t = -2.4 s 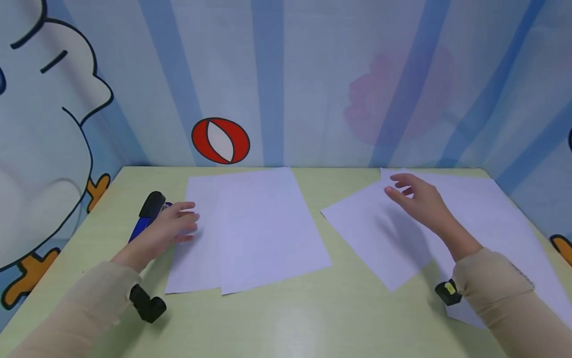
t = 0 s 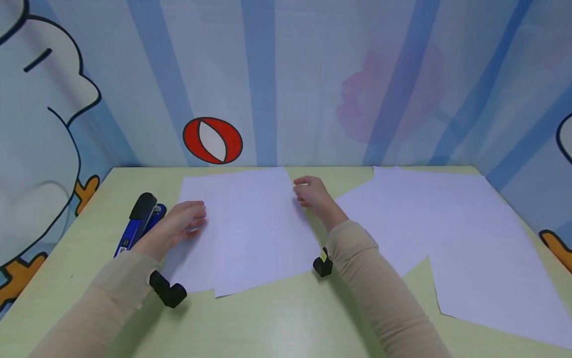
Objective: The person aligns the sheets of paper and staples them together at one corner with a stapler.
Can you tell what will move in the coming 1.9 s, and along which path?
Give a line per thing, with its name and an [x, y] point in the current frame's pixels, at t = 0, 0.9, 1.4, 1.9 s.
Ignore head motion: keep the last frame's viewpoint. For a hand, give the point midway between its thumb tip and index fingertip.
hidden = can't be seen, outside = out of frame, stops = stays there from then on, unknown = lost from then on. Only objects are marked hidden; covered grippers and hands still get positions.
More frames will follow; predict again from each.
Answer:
left hand: [210, 203] [211, 203] [217, 203] [224, 202]

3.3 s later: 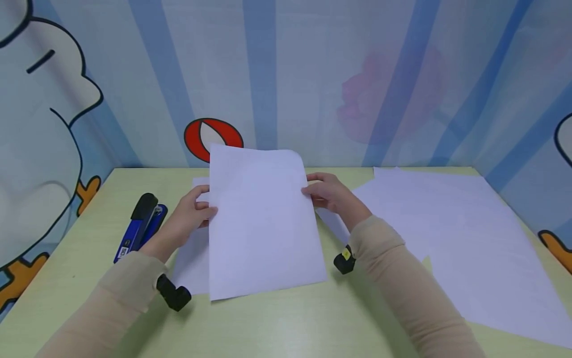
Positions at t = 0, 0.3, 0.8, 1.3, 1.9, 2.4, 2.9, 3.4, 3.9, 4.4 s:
white sheet of paper: [264, 219] [267, 223] [277, 234] [292, 248] [303, 270] [309, 278] [315, 283] [320, 285] [322, 288] [324, 291]
left hand: [220, 195] [223, 199] [233, 207] [246, 219] [250, 220] [253, 221] [260, 229] [264, 236] [268, 239] [269, 235]
right hand: [301, 185] [306, 188] [318, 198] [330, 214] [339, 229] [345, 238] [349, 226] [352, 220] [355, 225] [357, 229]

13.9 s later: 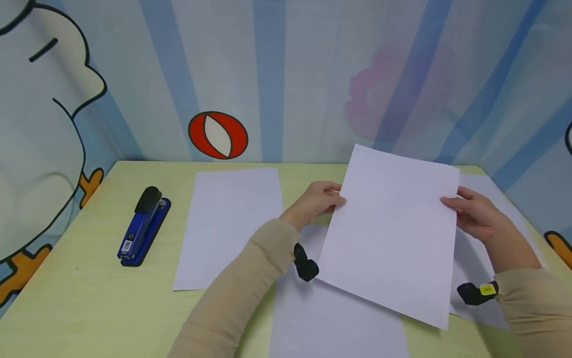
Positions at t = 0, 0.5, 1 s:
white sheet of paper: [394, 231] [383, 238] hidden
right hand: [430, 189] [417, 192] unknown

